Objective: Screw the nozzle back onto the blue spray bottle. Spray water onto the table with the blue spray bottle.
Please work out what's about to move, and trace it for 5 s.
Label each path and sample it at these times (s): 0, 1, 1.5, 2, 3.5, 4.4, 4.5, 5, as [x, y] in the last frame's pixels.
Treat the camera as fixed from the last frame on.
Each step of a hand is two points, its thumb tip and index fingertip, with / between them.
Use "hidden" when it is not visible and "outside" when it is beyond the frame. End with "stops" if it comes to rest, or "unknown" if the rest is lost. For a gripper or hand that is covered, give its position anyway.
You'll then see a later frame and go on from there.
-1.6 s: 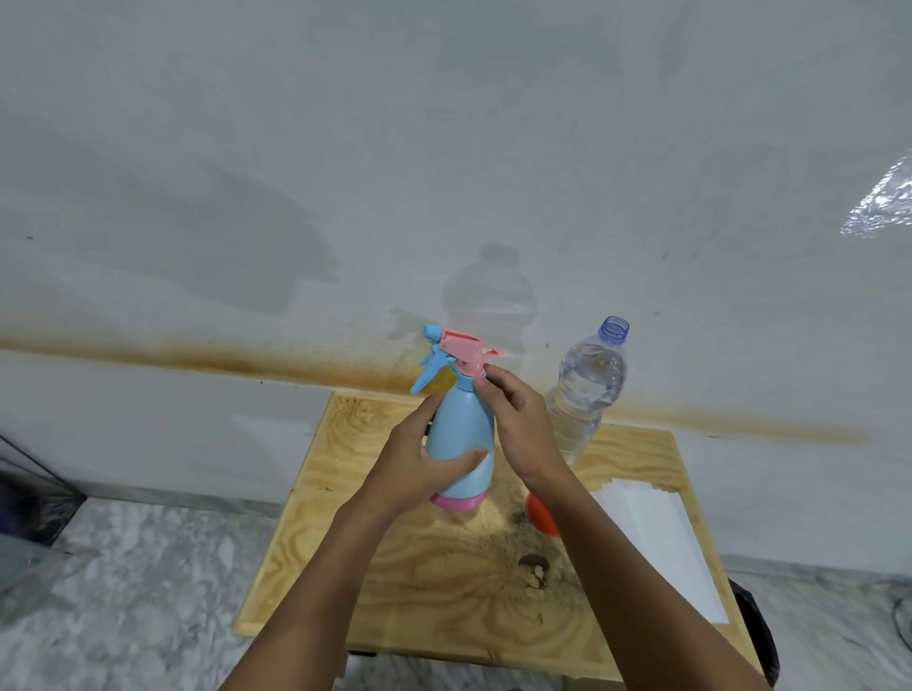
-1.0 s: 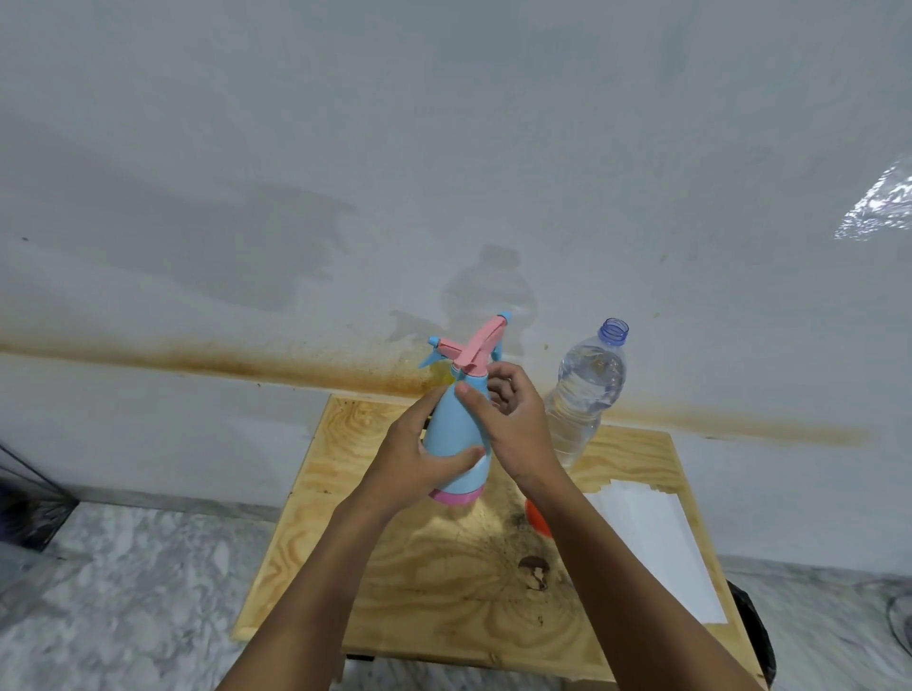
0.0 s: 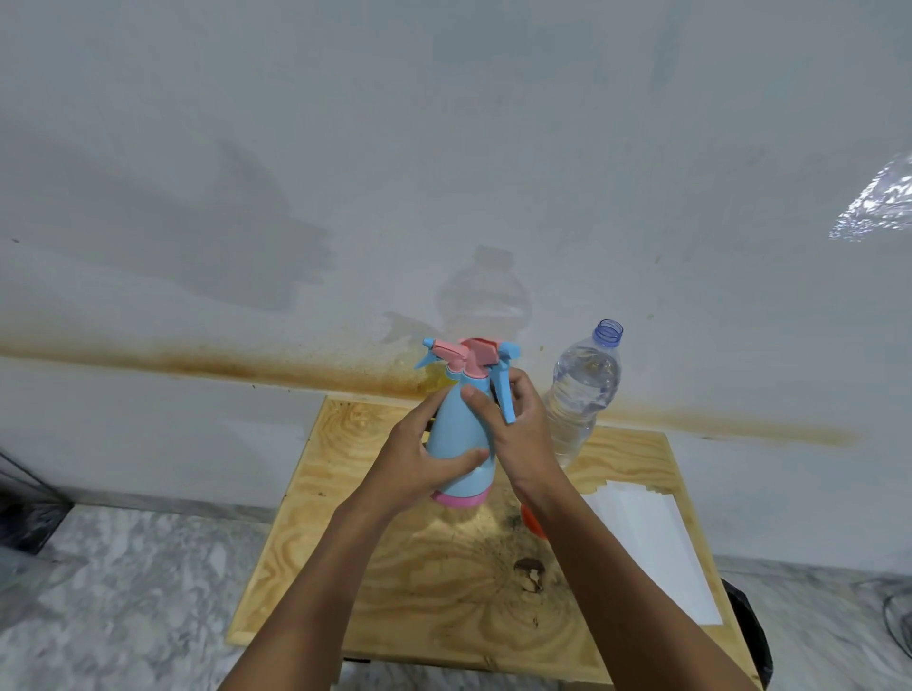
blue spray bottle: [463, 436] [468, 444] [471, 451] [481, 460] [490, 539] [502, 541] stops
left hand: [485, 446]/[469, 386] [487, 454]/[474, 392] [484, 457]/[477, 404] [484, 468]/[466, 431] [411, 545]/[372, 524] stops
right hand: [466, 388]/[474, 374] [463, 380]/[458, 391] [464, 387]/[458, 388] [467, 391]/[474, 381] [428, 469]/[415, 474] [438, 478]/[416, 472] [439, 474]/[417, 471] [443, 482]/[424, 478]

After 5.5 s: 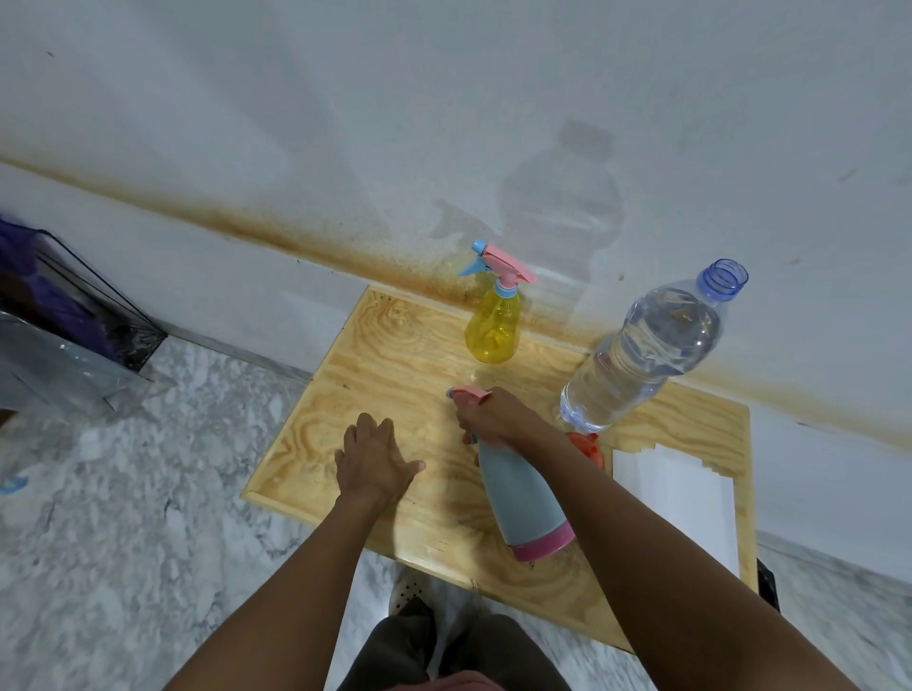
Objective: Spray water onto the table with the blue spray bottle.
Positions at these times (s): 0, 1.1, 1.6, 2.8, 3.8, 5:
blue spray bottle: [519, 490] [513, 490] [485, 449] [510, 492] [505, 516] [426, 346]
left hand: [427, 460]/[391, 430] [425, 460]/[390, 425] [424, 460]/[391, 430] [424, 460]/[391, 427] [426, 460]/[392, 431] [444, 374]/[412, 338]
right hand: [461, 406]/[445, 400] [460, 395]/[448, 399] [499, 382]/[474, 371] [451, 394]/[444, 411] [450, 419]/[449, 435] [473, 323]/[481, 307]

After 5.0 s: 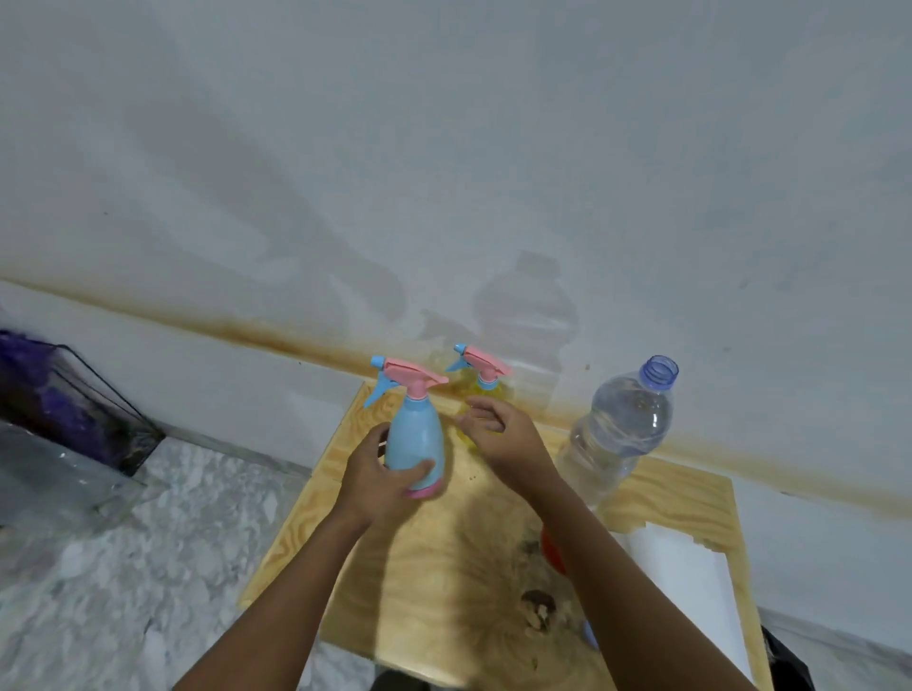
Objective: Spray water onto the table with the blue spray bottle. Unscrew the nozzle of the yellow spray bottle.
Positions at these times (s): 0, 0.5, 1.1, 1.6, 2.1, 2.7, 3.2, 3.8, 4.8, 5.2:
blue spray bottle: [416, 439] [417, 403] [420, 395] stops
yellow spray bottle: [477, 413] [476, 412] [471, 421] [467, 473] [464, 505] [469, 488] [459, 467] [468, 466] [449, 519] [442, 519]
pink and blue spray nozzle with tube: [483, 365] [486, 370] [502, 372] [478, 400] [469, 405] [500, 372] [475, 359] [483, 363] [563, 349] [498, 447]
left hand: [433, 465]/[404, 431] [428, 422]/[414, 397] [441, 427]/[408, 401] [488, 490]/[458, 443] [478, 505]/[460, 460] [485, 486]/[465, 431] [481, 472]/[454, 417] [487, 471]/[460, 419] [461, 547]/[445, 495] [463, 538]/[445, 490]
right hand: [457, 417]/[464, 401] [471, 390]/[490, 383] [485, 386]/[495, 384] [461, 423]/[481, 417] [468, 426]/[454, 413] [458, 400]/[480, 383] [459, 384]/[477, 376] [477, 388]/[495, 373] [551, 371]/[555, 359] [495, 463]/[511, 460]

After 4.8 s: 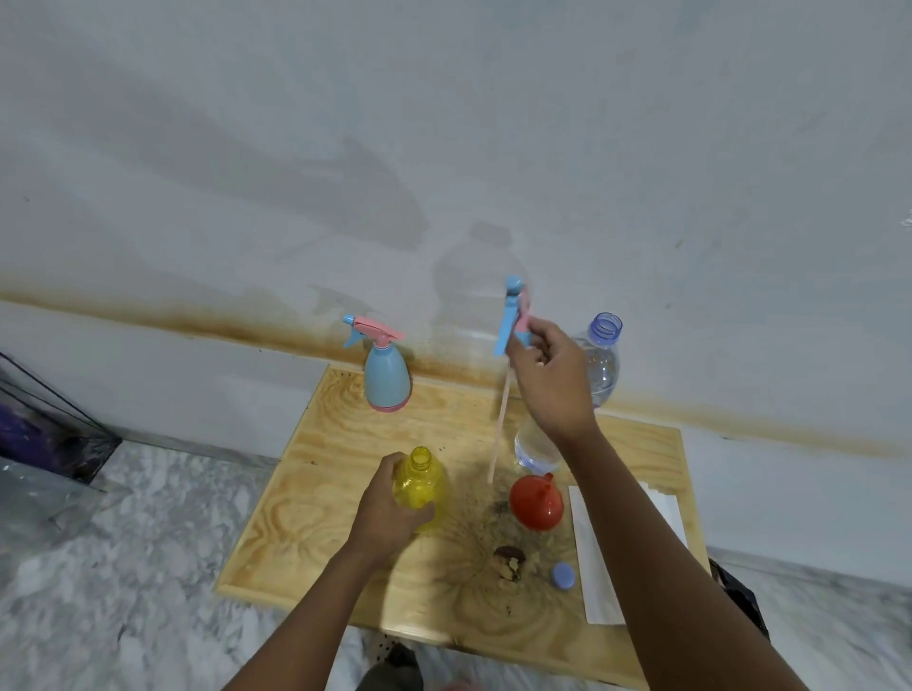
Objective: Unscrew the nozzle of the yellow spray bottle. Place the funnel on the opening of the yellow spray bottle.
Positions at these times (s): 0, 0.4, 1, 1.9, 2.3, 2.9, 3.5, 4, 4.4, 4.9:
yellow spray bottle: [420, 487] [413, 488] [414, 488] [423, 496] [426, 498] [423, 507] stops
pink and blue spray nozzle with tube: [517, 312] [464, 415] [462, 453] [475, 470] stops
red funnel: [536, 502] [536, 502] [536, 502] [534, 498] [536, 501] [493, 443] [424, 426] [428, 446] [432, 457] [421, 461]
left hand: [433, 512]/[415, 465] [434, 503]/[415, 460] [434, 507]/[416, 465] [440, 518]/[421, 475] [439, 519]/[422, 473] [439, 481]/[421, 438] [391, 431]/[400, 425] [395, 435]/[398, 439] [402, 441]/[405, 450] [377, 450]/[403, 443]
right hand: [506, 335]/[511, 323] [462, 430]/[478, 427] [457, 464]/[470, 468] [519, 503]/[550, 493] [546, 486]/[547, 482] [532, 431]/[518, 436] [436, 441]/[420, 450] [459, 421]/[453, 430] [459, 441]/[454, 442] [466, 439]/[461, 434]

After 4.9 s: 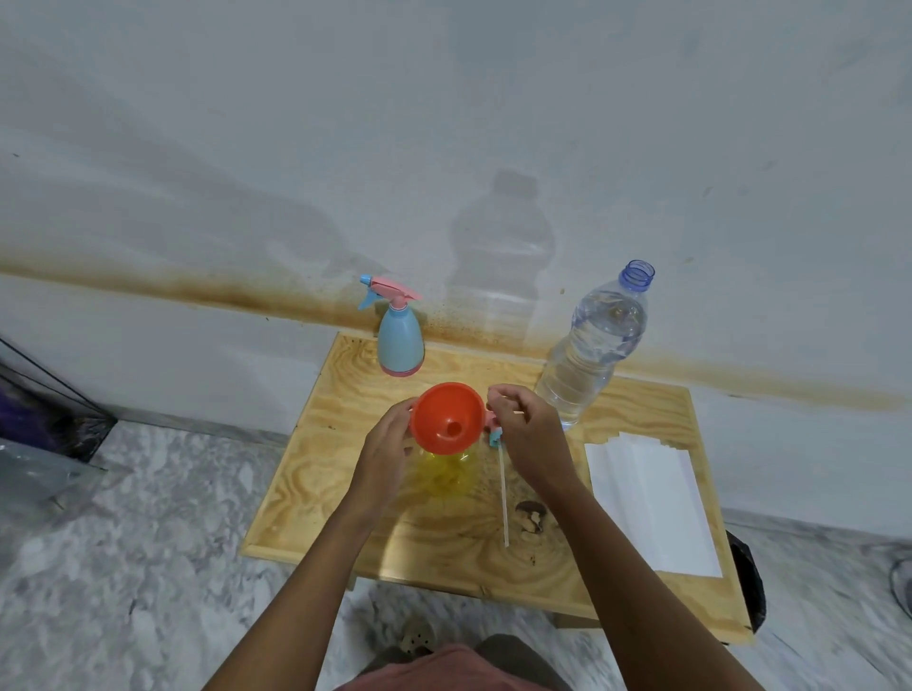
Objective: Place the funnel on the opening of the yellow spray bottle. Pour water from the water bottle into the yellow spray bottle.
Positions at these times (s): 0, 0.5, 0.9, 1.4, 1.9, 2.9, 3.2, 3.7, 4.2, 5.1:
yellow spray bottle: [445, 466] [445, 466] [445, 463] [456, 462] [465, 460] [458, 464] stops
red funnel: [447, 417] [458, 419] [459, 413] [459, 413] [459, 413] [464, 407] stops
clear plastic water bottle: [594, 346] [594, 346] [594, 346] [593, 350] [593, 349] [594, 442] [586, 494] [588, 533] [595, 550] [603, 561]
left hand: [405, 405]/[430, 399] [405, 414]/[425, 405] [472, 457]/[456, 424] [476, 449]/[465, 426] [480, 449]/[461, 423] [429, 399]/[434, 395] stops
right hand: [495, 392]/[489, 389] [491, 401]/[483, 394] [577, 367]/[607, 355] [567, 357]/[611, 320] [570, 339]/[618, 300] [577, 407]/[580, 343] [559, 440]/[547, 370] [543, 469]/[518, 434] [533, 473]/[515, 457] [539, 476]/[543, 476]

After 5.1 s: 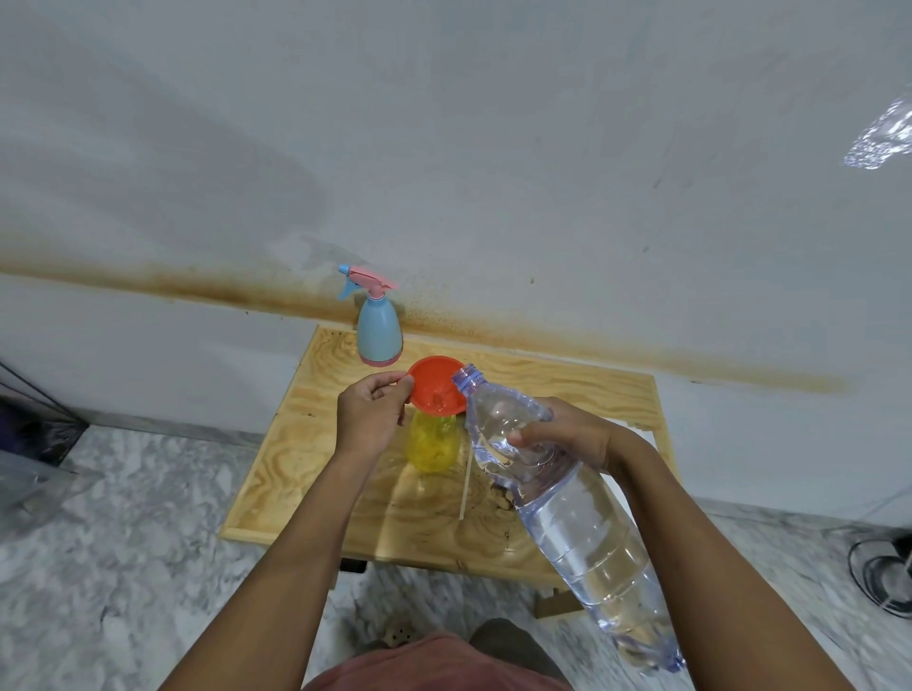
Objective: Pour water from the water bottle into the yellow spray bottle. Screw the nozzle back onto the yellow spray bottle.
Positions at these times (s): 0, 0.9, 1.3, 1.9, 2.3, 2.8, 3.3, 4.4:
clear plastic water bottle: [563, 510] [559, 508] [557, 502] [544, 462] [552, 409] [560, 352] [558, 348] [560, 341]
left hand: [408, 378]/[408, 377] [409, 379]/[408, 378] [410, 378]/[410, 378] [412, 378]/[411, 376] [410, 371]/[403, 364] [395, 411]/[399, 383] [455, 423]/[445, 395] [452, 424]/[436, 401]
right hand: [505, 437]/[508, 435] [504, 435]/[490, 430] [502, 436]/[497, 431] [508, 423]/[497, 364] [537, 388]/[555, 331] [539, 334]/[593, 298] [534, 330]/[596, 302] [481, 384]/[479, 390]

